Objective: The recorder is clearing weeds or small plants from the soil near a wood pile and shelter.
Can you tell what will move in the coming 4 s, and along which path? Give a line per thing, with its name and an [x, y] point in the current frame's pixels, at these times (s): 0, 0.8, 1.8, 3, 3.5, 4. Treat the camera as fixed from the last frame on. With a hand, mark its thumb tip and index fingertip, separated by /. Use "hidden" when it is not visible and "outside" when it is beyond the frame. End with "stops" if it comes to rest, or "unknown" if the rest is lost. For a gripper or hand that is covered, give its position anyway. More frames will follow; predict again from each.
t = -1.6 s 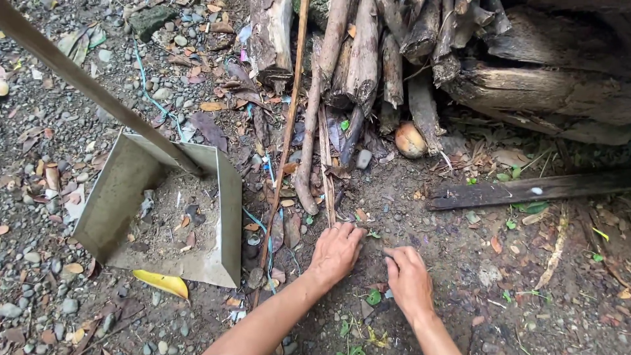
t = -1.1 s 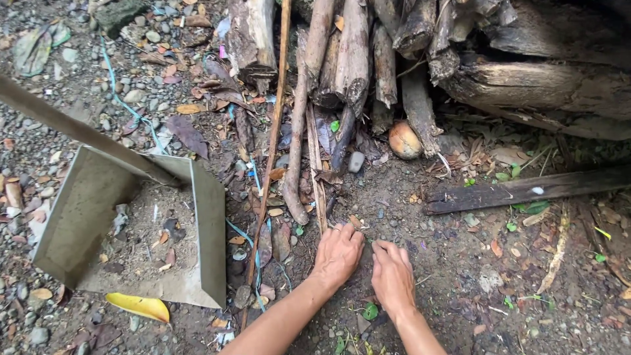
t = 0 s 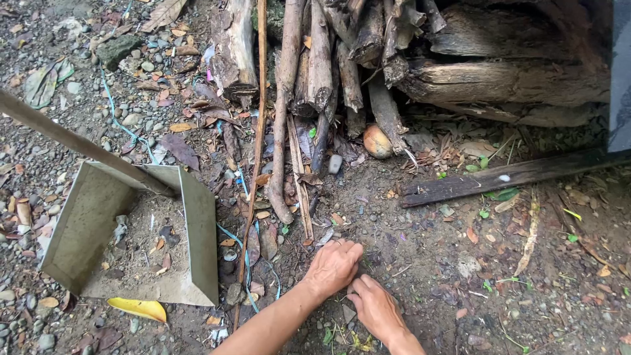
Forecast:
small green weed sprigs: hidden [386, 275] [482, 290] [570, 295] [558, 283] [572, 285]
left hand: [353, 264]/[354, 257] [361, 268]/[361, 263] [433, 290]/[446, 277] [490, 293]/[484, 283] [480, 280]/[475, 275] [468, 279]/[463, 270]
right hand: [350, 296]/[353, 291] [371, 272]/[373, 270] [472, 288]/[473, 281] [554, 293]/[558, 290] [540, 278]/[549, 278] [550, 278]/[549, 277]

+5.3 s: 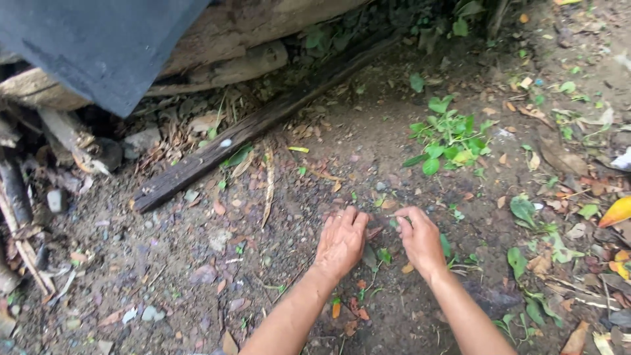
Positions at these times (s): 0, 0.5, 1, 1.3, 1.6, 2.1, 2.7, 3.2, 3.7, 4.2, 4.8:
left hand: [359, 231]/[365, 220] [393, 197]/[420, 158] [359, 213]/[385, 170] [369, 225]/[397, 181] [369, 244]/[396, 198] [375, 293]/[386, 250] [376, 300]/[369, 279] [376, 287]/[371, 269] [391, 297]/[398, 276] [440, 342]/[436, 331] [430, 343]/[430, 333]
right hand: [401, 219]/[399, 214] [439, 165]/[462, 144] [414, 198]/[414, 193] [412, 210]/[414, 199] [461, 225]/[471, 202] [460, 286]/[464, 268] [384, 291]/[390, 279] [389, 281]/[394, 280] [403, 276]/[404, 275] [464, 331]/[465, 324] outside/[476, 345]

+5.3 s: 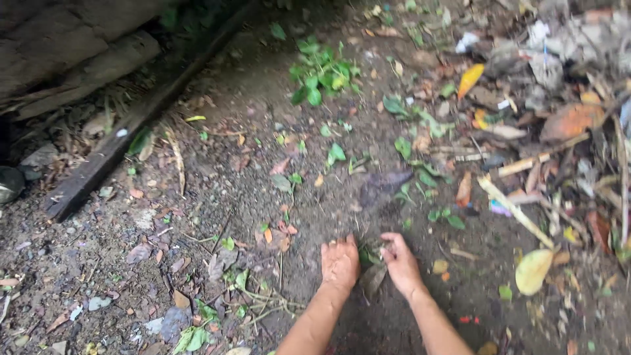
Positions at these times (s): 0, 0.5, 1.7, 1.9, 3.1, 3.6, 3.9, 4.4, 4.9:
bunch of long-leaved green weeds: [372, 254] [371, 245] [379, 252] [382, 252] [351, 269] [255, 227] [238, 227] [264, 217] [270, 244]
long grey-brown dry leaf: [373, 281] [373, 281] [397, 313] [400, 317] [429, 323] stops
left hand: [350, 252]/[350, 241] [355, 247]/[349, 240] [368, 287]/[366, 261] [390, 290]/[381, 282] [336, 257]/[337, 247] [228, 247]/[228, 237] [216, 249]/[215, 236] [217, 252]/[206, 240] [251, 271]/[246, 266]
right hand: [380, 249]/[381, 236] [378, 244]/[378, 232] [390, 244]/[391, 244] [396, 240]/[396, 239] [352, 256]/[349, 251] [272, 232]/[275, 225] [256, 230]/[260, 226] [277, 235]/[278, 237] [281, 260]/[281, 258]

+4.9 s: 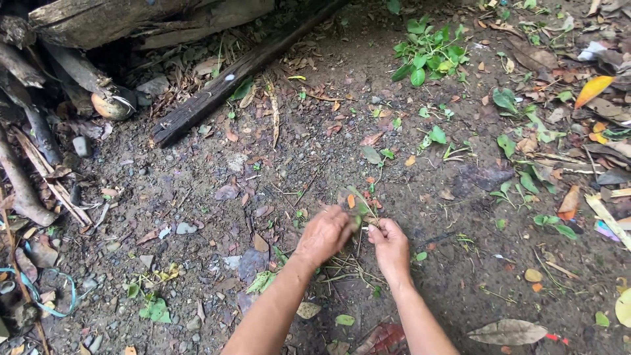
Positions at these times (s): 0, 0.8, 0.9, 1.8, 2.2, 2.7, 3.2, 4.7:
bunch of long-leaved green weeds: [364, 209] [359, 215] [351, 214] [300, 209] [321, 197] [378, 168] [374, 168] [518, 223]
left hand: [353, 228]/[347, 222] [359, 231]/[355, 224] [339, 221]/[336, 215] [294, 217]/[290, 214] [315, 209]/[309, 205] [374, 189]/[370, 182] [373, 187]/[370, 186] [523, 223]/[519, 216]
right hand: [371, 226]/[370, 225] [361, 236]/[358, 232] [349, 231]/[348, 229] [306, 220]/[307, 210] [321, 211]/[324, 206] [385, 178]/[388, 174] [385, 181]/[387, 176] [524, 230]/[518, 218]

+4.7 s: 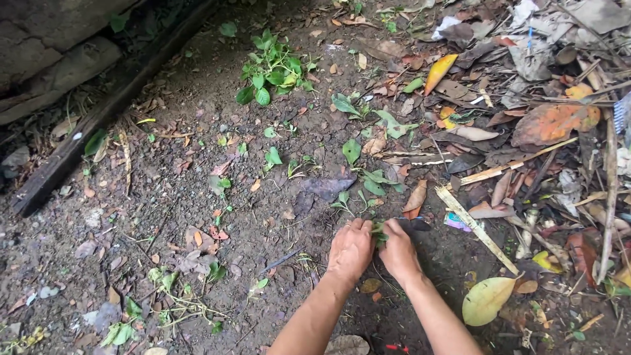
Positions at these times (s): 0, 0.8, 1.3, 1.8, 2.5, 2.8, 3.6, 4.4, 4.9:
bunch of long-leaved green weeds: [378, 234] [376, 206] [359, 179] [351, 193] [356, 194] [353, 193] [378, 189] [389, 169] [366, 164]
left hand: [369, 236]/[369, 228] [364, 219]/[368, 206] [339, 200]/[347, 184] [309, 165]/[327, 149] [331, 187]/[346, 170] [337, 191]/[348, 178] [355, 176]/[361, 169] [328, 164]/[342, 153] [332, 170]/[334, 169]
right hand: [384, 240]/[377, 228] [388, 212]/[378, 195] [362, 185]/[363, 172] [351, 197]/[359, 188] [352, 190]/[356, 188] [349, 197]/[356, 187] [355, 183]/[357, 189] [366, 177]/[374, 181] [343, 176]/[355, 177]

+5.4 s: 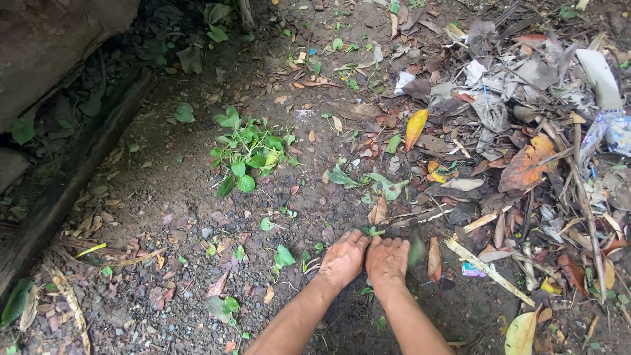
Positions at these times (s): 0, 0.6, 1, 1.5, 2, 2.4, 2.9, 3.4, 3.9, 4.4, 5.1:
bunch of long-leaved green weeds: [411, 251] [415, 284] [415, 286] [431, 285] [341, 192] [288, 177] [255, 155] stops
left hand: [361, 252]/[367, 243] [363, 262]/[372, 240] [367, 260]/[370, 246] [380, 286]/[394, 252] [329, 248]/[345, 216] [250, 183]/[260, 143] [259, 230]/[278, 195] [287, 282]/[310, 248] [305, 268]/[307, 256] [305, 272]/[310, 264] [296, 250]/[302, 239]
right hand: [378, 248]/[382, 244] [374, 254]/[374, 253] [374, 257]/[374, 258] [388, 270]/[389, 271] [341, 217]/[338, 220] [268, 151]/[269, 144] [283, 200]/[275, 192] [316, 253]/[310, 239] [313, 266]/[320, 269] [312, 271]/[310, 269] [310, 249]/[308, 254]

